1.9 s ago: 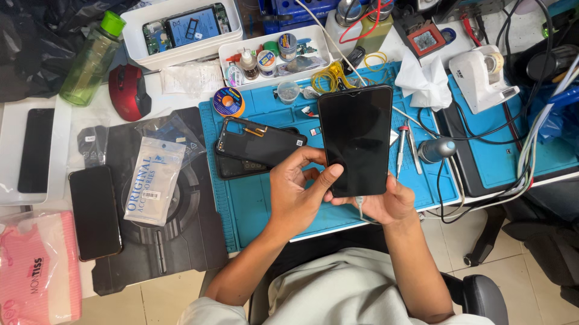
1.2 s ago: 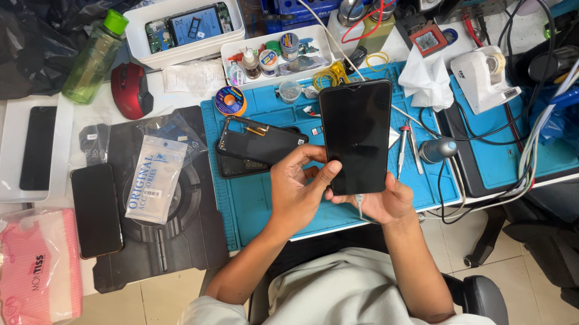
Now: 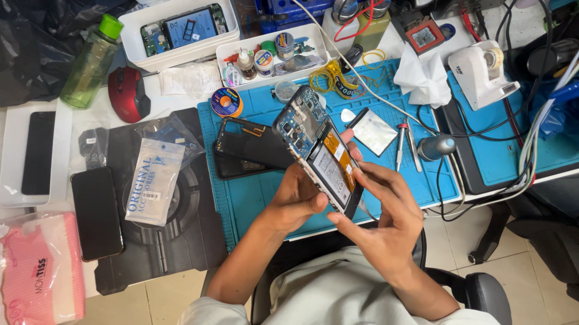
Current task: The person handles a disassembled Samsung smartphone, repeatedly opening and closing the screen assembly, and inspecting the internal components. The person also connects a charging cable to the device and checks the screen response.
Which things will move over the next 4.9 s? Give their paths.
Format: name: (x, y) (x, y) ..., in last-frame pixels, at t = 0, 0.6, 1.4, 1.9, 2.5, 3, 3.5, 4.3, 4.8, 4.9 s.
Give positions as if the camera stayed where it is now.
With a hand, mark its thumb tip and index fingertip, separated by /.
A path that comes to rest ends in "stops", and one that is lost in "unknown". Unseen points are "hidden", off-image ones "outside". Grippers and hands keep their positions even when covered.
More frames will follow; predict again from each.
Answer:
disassembled Samsung smartphone: (319, 152) (317, 155) (318, 157) (317, 160) (316, 161) (318, 161) (318, 162) (323, 157) (331, 147) (335, 141)
left hand: (326, 202)/(346, 135) (321, 209)/(344, 138) (322, 212)/(348, 140) (322, 215)/(351, 141) (317, 217)/(352, 142) (321, 214)/(350, 143) (324, 217)/(352, 142) (329, 211)/(347, 144) (348, 195)/(345, 148) (344, 176)/(343, 144)
right hand: (330, 213)/(356, 169) (325, 219)/(351, 178) (324, 225)/(354, 173) (326, 229)/(356, 172) (325, 233)/(353, 183) (326, 229)/(365, 170) (329, 229)/(363, 174) (332, 223)/(362, 171) (346, 207)/(352, 163) (355, 201)/(352, 162)

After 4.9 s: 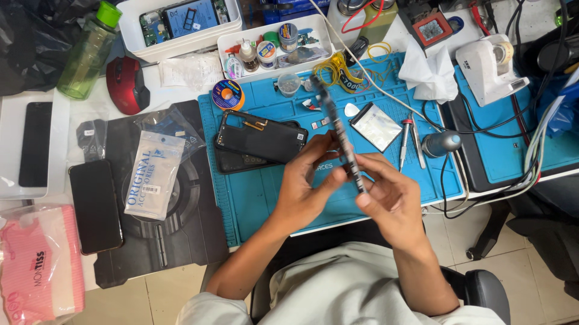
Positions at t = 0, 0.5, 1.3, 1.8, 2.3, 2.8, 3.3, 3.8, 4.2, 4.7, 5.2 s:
disassembled Samsung smartphone: (338, 135) (362, 131) (365, 133) (365, 134) (365, 134) (365, 134) (365, 134) (367, 134) (365, 134) (362, 133) (335, 134)
white charging cable: (370, 216) (368, 214) (366, 215) (366, 215) (364, 215) (364, 215) (363, 214) (361, 214) (361, 215) (361, 217) (353, 217)
left hand: (347, 172)/(346, 138) (333, 157)/(336, 135) (334, 163)/(339, 144) (334, 163)/(339, 144) (333, 163)/(339, 144) (333, 163)/(338, 144) (333, 164)/(338, 145) (334, 164)/(339, 147) (333, 164)/(337, 145) (333, 163)/(337, 144) (313, 163)/(316, 148)
right hand: (358, 198)/(355, 157) (404, 181)/(356, 148) (406, 179)/(349, 158) (405, 178)/(349, 158) (406, 178)/(349, 156) (403, 178)/(348, 157) (403, 178)/(348, 159) (402, 177)/(348, 160) (401, 175)/(346, 161) (399, 175)/(344, 158) (377, 175)/(329, 153)

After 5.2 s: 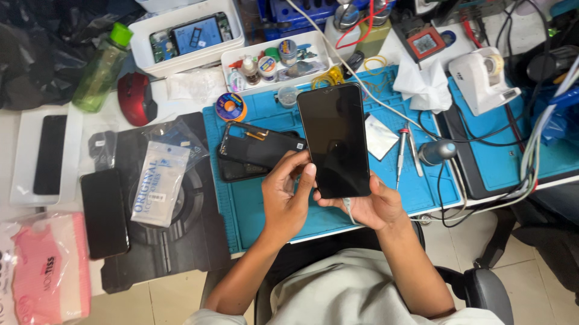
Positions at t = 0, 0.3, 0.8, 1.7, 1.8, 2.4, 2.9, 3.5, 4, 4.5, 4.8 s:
right hand: (376, 180)/(331, 159) (370, 177)/(323, 163) (370, 171)/(321, 163) (370, 170)/(322, 163) (371, 170)/(322, 163) (370, 171)/(322, 163) (370, 171)/(323, 162) (367, 172)/(323, 159) stops

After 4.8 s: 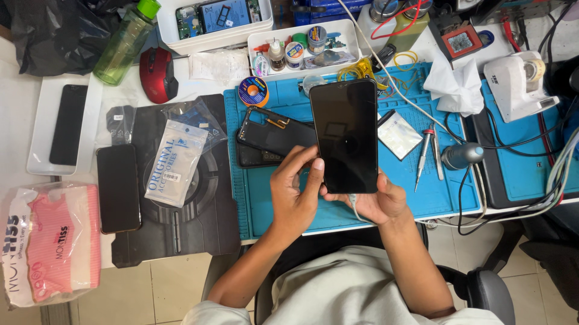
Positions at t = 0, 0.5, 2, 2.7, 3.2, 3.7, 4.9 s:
disassembled Samsung smartphone: (346, 136) (346, 137) (348, 138) (348, 138) (349, 139) (342, 139) (322, 148)
white charging cable: (357, 217) (357, 217) (358, 217) (358, 218) (358, 217) (353, 215) (345, 217)
left hand: (322, 162)/(325, 147) (324, 163)/(327, 145) (327, 166)/(327, 146) (326, 167)/(326, 147) (326, 166)/(328, 145) (349, 184)/(317, 134) (347, 184)/(289, 130)
right hand: (386, 178)/(339, 154) (386, 180)/(338, 154) (388, 178)/(341, 157) (389, 179)/(341, 157) (388, 181)/(341, 157) (376, 186)/(334, 163) (344, 197)/(326, 175)

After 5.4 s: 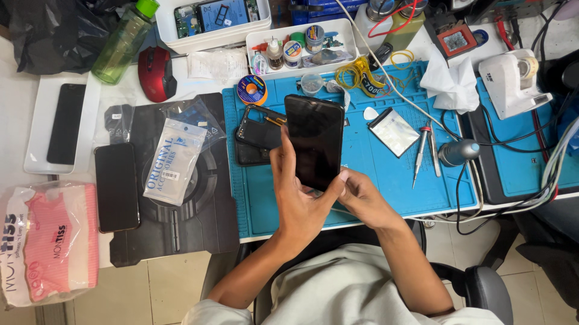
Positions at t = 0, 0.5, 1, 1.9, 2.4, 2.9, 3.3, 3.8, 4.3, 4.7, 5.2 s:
disassembled Samsung smartphone: (314, 143) (341, 134) (406, 124) (363, 107) (359, 107) (363, 107) stops
white charging cable: (342, 211) (353, 216) (385, 225) (360, 208) stops
left hand: (343, 174)/(282, 127) (360, 166)/(298, 126) (403, 151)/(370, 109) (344, 134)/(340, 117) (342, 131)/(339, 117) (343, 132)/(341, 117) stops
right hand: (337, 186)/(324, 181) (345, 175)/(340, 172) (398, 167)/(400, 155) (381, 145)/(377, 133) (377, 144)/(376, 131) (379, 144)/(377, 131) stops

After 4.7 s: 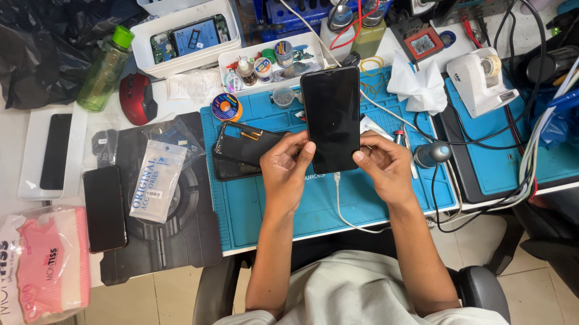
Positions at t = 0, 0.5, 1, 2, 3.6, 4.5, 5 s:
disassembled Samsung smartphone: (332, 120) (333, 120) (318, 123) (440, 147) (373, 176) (385, 182) (385, 182)
left hand: (315, 144)/(314, 131) (315, 144)/(315, 132) (298, 145)/(295, 133) (440, 177)/(449, 166) (195, 64)/(178, 1) unknown
right hand: (354, 155)/(352, 143) (355, 155)/(352, 143) (342, 161)/(345, 150) (421, 201)/(470, 185) (386, 207)/(390, 161) (396, 212)/(402, 167) (394, 212)/(401, 170)

